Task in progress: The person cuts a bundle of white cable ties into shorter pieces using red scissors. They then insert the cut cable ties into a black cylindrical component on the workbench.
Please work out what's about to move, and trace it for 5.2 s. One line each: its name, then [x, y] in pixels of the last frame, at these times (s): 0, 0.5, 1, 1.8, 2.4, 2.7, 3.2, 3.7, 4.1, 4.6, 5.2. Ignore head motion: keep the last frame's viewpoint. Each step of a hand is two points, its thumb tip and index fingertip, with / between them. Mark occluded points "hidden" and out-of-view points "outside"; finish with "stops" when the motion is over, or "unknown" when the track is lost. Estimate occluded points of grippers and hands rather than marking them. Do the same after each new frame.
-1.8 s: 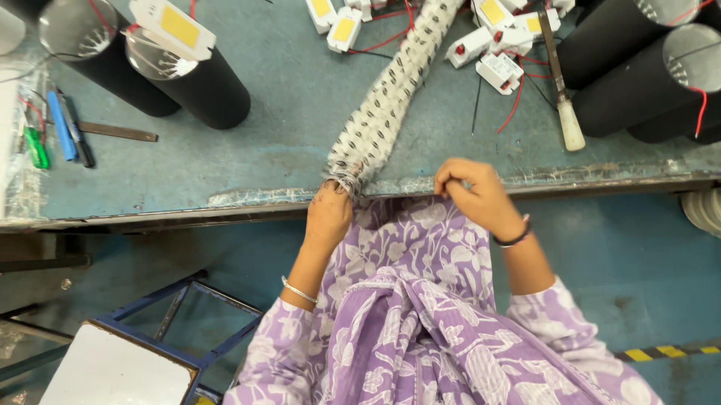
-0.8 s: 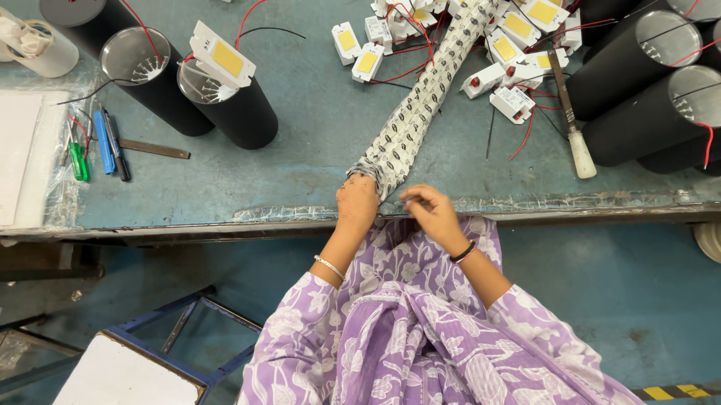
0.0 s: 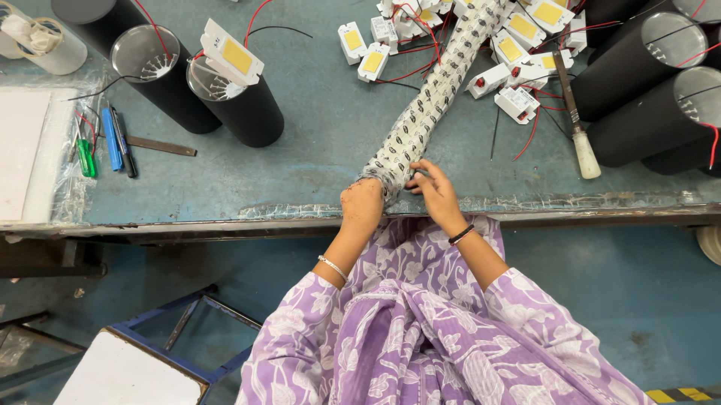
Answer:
long printed plastic sleeve: [435, 92] [438, 94] [449, 86] [429, 108] [430, 108] [434, 92] [440, 84] [358, 59] [307, 35] [318, 74] [318, 74]
bundle of white cable ties: hidden hidden hidden [353, 263] [409, 275] [466, 248] [515, 281] [569, 318] [617, 350] [558, 218] [491, 68]
left hand: [373, 191]/[374, 194] [379, 190]/[377, 191] [378, 201]/[374, 204] [326, 309]/[325, 318] [415, 193]/[411, 158] [415, 152]/[419, 131] [410, 143]/[417, 121] outside [294, 88]/[287, 53] [330, 139]/[322, 100] [368, 256]/[363, 232]
right hand: [419, 175]/[415, 162] [406, 190]/[409, 169] [398, 202]/[401, 177] [377, 254]/[367, 250] [386, 224]/[383, 237] [507, 301]/[502, 291] outside outside [648, 373]/[632, 378] unknown

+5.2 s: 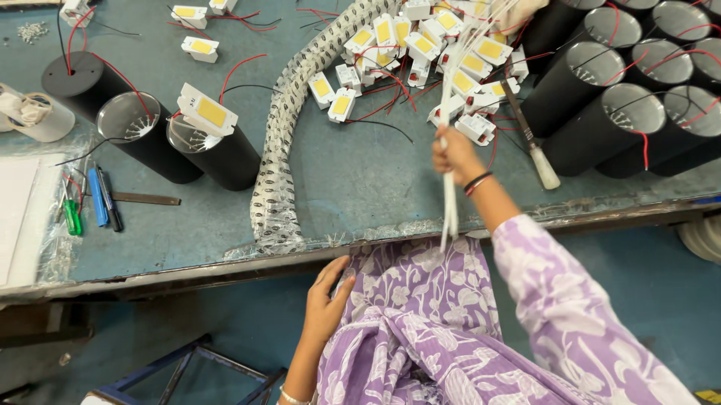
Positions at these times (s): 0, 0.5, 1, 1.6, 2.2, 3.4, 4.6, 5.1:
bundle of white cable ties: [447, 96] [434, 131] [429, 144] [427, 150] [423, 151] [413, 152] stops
red-handled scissors: hidden hidden hidden outside outside [203, 237] [417, 254] [466, 262]
left hand: [353, 278]/[347, 256] [383, 259]/[383, 241] [404, 292]/[404, 242] [410, 305]/[427, 243] [416, 278]/[424, 241] [218, 239]/[203, 214] [420, 238]/[431, 231] [408, 191]/[388, 184]
right hand: [443, 129]/[440, 137] [424, 155]/[417, 164] [425, 157]/[417, 165] [426, 160]/[417, 168] [422, 164]/[412, 171] [412, 211]/[420, 194] [421, 297]/[412, 274] [446, 295]/[448, 285]

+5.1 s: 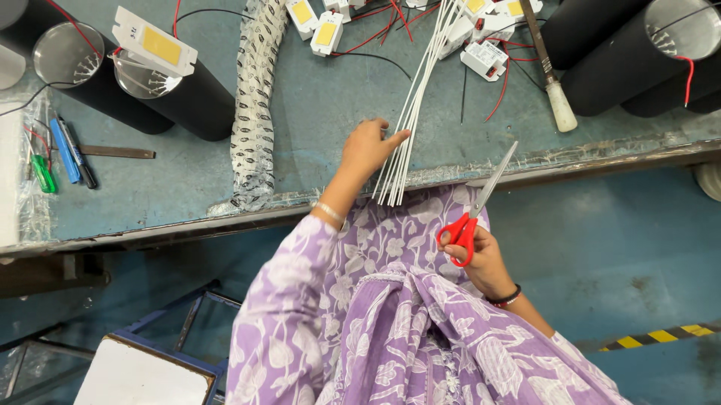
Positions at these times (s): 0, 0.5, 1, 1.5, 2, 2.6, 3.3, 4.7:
bundle of white cable ties: [418, 90] [424, 90] [427, 110] [424, 109] [424, 109] [424, 106] [406, 96] [439, 88]
red-handled scissors: [473, 214] [478, 163] [460, 138] [460, 138] [460, 138] [460, 138] [459, 146] [414, 196]
left hand: [411, 135]/[388, 127] [414, 127]/[418, 129] [420, 142]/[433, 144] [419, 143]/[432, 145] [420, 143]/[432, 145] [419, 142]/[432, 144] [384, 153]/[393, 161] [389, 173]/[394, 185]
right hand: [450, 249]/[452, 238] [488, 194]/[495, 187] [406, 235]/[426, 215] [403, 227]/[428, 211] [402, 223]/[429, 209] [402, 223]/[429, 211] [465, 178]/[473, 165] [413, 222]/[415, 211]

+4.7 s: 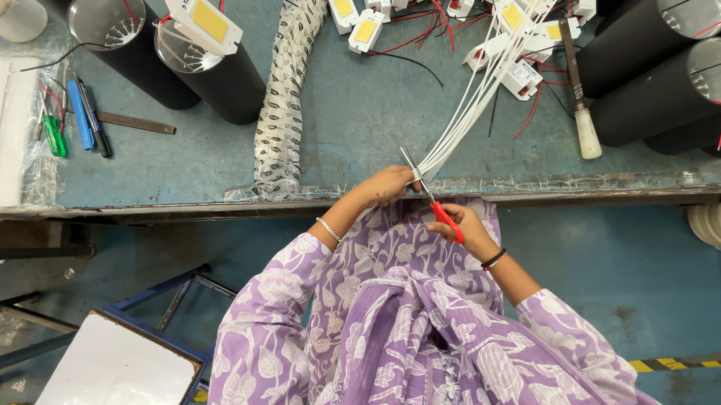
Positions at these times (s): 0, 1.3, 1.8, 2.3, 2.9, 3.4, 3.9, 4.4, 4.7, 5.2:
bundle of white cable ties: [479, 99] [484, 76] [471, 136] [446, 149] [449, 140] stops
red-handled scissors: [434, 202] [527, 165] [518, 162] stops
left hand: [413, 177]/[416, 188] [478, 123]/[451, 110] [462, 179]/[458, 190] [450, 177]/[447, 190] [450, 172]/[445, 188] [447, 169]/[443, 186] [451, 173]/[447, 189] [449, 164]/[449, 181] [445, 160]/[446, 180] [441, 161]/[444, 181]
right hand: [430, 228]/[432, 217] [520, 194]/[538, 184] [467, 209]/[446, 212] [425, 263]/[439, 239] [424, 245]/[441, 231] [428, 245]/[444, 230] [450, 238]/[433, 228] [429, 226]/[421, 244] [428, 225]/[425, 245] [420, 239]/[440, 251]

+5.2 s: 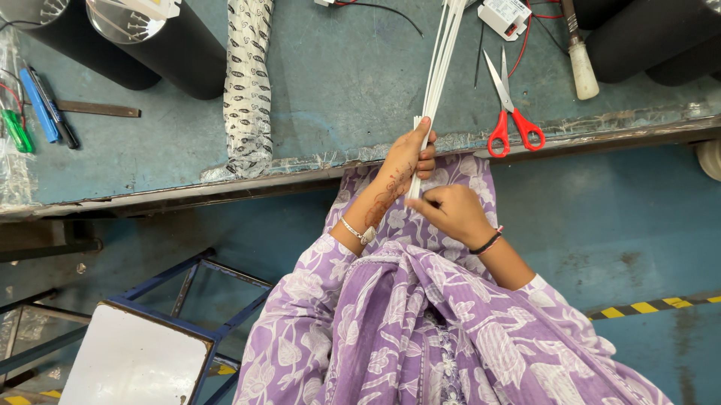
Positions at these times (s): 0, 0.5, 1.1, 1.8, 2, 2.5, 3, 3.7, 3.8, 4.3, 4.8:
bundle of white cable ties: [433, 88] [431, 90] [431, 87] [410, 64] [414, 65] [458, 66] [472, 67] [467, 68] [470, 67] [469, 52] [480, 33]
red-handled scissors: [509, 109] [509, 109] [509, 109] [512, 109] [515, 119] [439, 182] [424, 165] [423, 163] [421, 161] [430, 165] [545, 97]
left hand: [426, 118]/[432, 139] [423, 117]/[432, 139] [421, 116]/[432, 137] [390, 99]/[399, 119] [388, 103]/[399, 121] [406, 130]/[406, 146] [410, 139]/[405, 156] [409, 137]/[406, 155] [408, 138]/[406, 155] [406, 130]/[407, 148] [474, 92]/[445, 68]
right hand: [409, 205]/[432, 215] [401, 216]/[438, 211] [400, 214]/[429, 210] [500, 144]/[523, 127] [506, 160]/[530, 144] [444, 208]/[441, 196] [422, 191]/[422, 182] [416, 189]/[417, 185] [414, 186]/[413, 179] [420, 193]/[427, 188] [529, 142]/[546, 125]

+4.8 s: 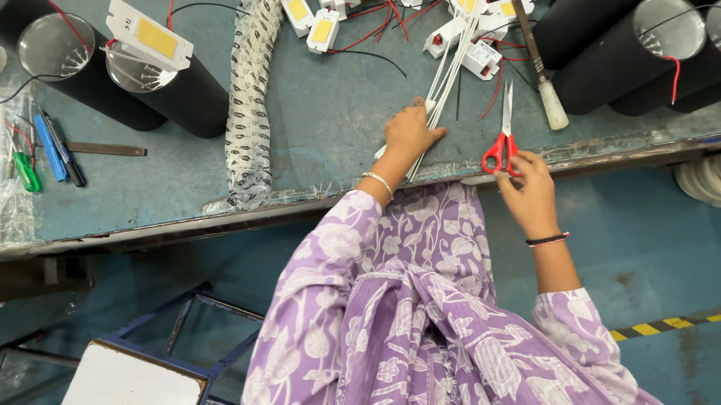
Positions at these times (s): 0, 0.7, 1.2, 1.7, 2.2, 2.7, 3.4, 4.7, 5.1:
bundle of white cable ties: [445, 81] [425, 117] [423, 121] [423, 120] [412, 123] [410, 122] [409, 121] [409, 127] [409, 127]
left hand: [445, 130]/[418, 111] [415, 164]/[418, 173] [423, 165]/[418, 180] [421, 157]/[414, 182] [415, 154]/[413, 173] [418, 158]/[415, 166] [416, 157]/[411, 168] [409, 158]/[419, 168] [401, 156]/[409, 174]
right hand: [497, 173]/[510, 158] [407, 218]/[396, 215] [401, 216]/[393, 225] [397, 224]/[393, 233] [393, 252]/[419, 246] [394, 241]/[422, 239] [393, 245]/[423, 239] [397, 223]/[388, 225] [395, 226]/[381, 224]

